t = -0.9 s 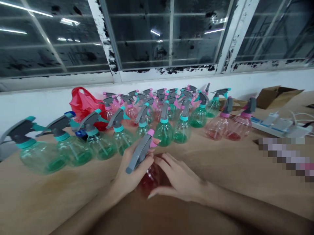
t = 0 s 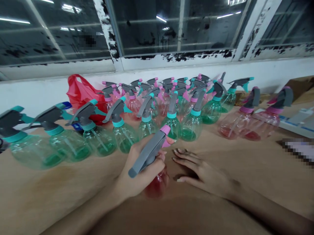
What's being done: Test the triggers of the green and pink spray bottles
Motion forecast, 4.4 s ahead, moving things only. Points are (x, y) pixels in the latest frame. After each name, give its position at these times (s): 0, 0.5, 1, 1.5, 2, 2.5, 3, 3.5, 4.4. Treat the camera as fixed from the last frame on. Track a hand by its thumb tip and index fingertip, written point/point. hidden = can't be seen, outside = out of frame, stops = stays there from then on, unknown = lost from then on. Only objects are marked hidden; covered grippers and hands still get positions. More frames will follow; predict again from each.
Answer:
left hand: (162, 156)/(174, 142) (162, 157)/(170, 151) (162, 157)/(176, 144) (160, 154)/(165, 151) (159, 154)/(161, 154) (159, 152)/(159, 154) (158, 152)/(162, 153) stops

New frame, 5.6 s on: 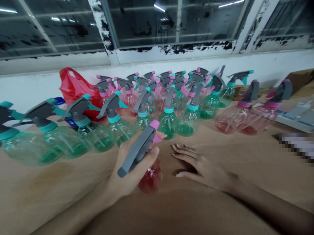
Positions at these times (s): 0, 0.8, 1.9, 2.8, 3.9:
left hand: (155, 148)/(157, 149) (157, 146)/(156, 148) (157, 147)/(160, 141) (157, 148)/(158, 148) (158, 148)/(163, 139)

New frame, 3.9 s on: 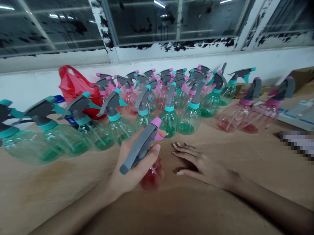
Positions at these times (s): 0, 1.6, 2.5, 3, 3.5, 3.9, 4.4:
pink spray bottle: (148, 162) hidden (223, 117) (212, 108) (215, 110) stops
pink spray bottle: (240, 110) (240, 110) (240, 110) (240, 110) (240, 110) (235, 107) (236, 128)
right hand: (180, 175)/(172, 152) (190, 185)/(182, 148) (221, 124)/(222, 110) (210, 114)/(214, 105) (248, 108)/(252, 102) (235, 105)/(239, 101) (235, 130)/(244, 125)

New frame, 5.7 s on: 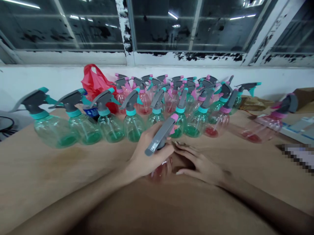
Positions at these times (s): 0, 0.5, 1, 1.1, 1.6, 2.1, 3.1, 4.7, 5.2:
pink spray bottle: (159, 155) (164, 152) (162, 154) (162, 152) (162, 152) (163, 152) (158, 147) hidden (159, 151)
left hand: (167, 145)/(177, 129) (169, 144)/(180, 133) (167, 144)/(171, 143) (167, 143)/(171, 143) (168, 143)/(171, 141) (167, 142)/(171, 141) (164, 139)/(166, 143) unknown

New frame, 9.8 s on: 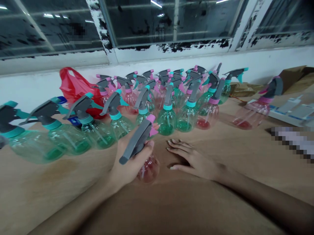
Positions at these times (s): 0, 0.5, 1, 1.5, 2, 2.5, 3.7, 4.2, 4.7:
pink spray bottle: hidden (145, 157) (166, 157) (241, 133) (234, 107) (231, 102) (231, 106) stops
pink spray bottle: (259, 108) (259, 108) (259, 108) (259, 108) (259, 108) (259, 108) (260, 123) (181, 147) (144, 162)
right hand: (174, 170)/(167, 149) (172, 171)/(166, 146) (162, 192)/(162, 148) (236, 151)/(234, 129) (230, 116)/(235, 102) (229, 111)/(234, 97) (255, 126)/(262, 118) (173, 161)/(179, 143) (128, 200)/(134, 151)

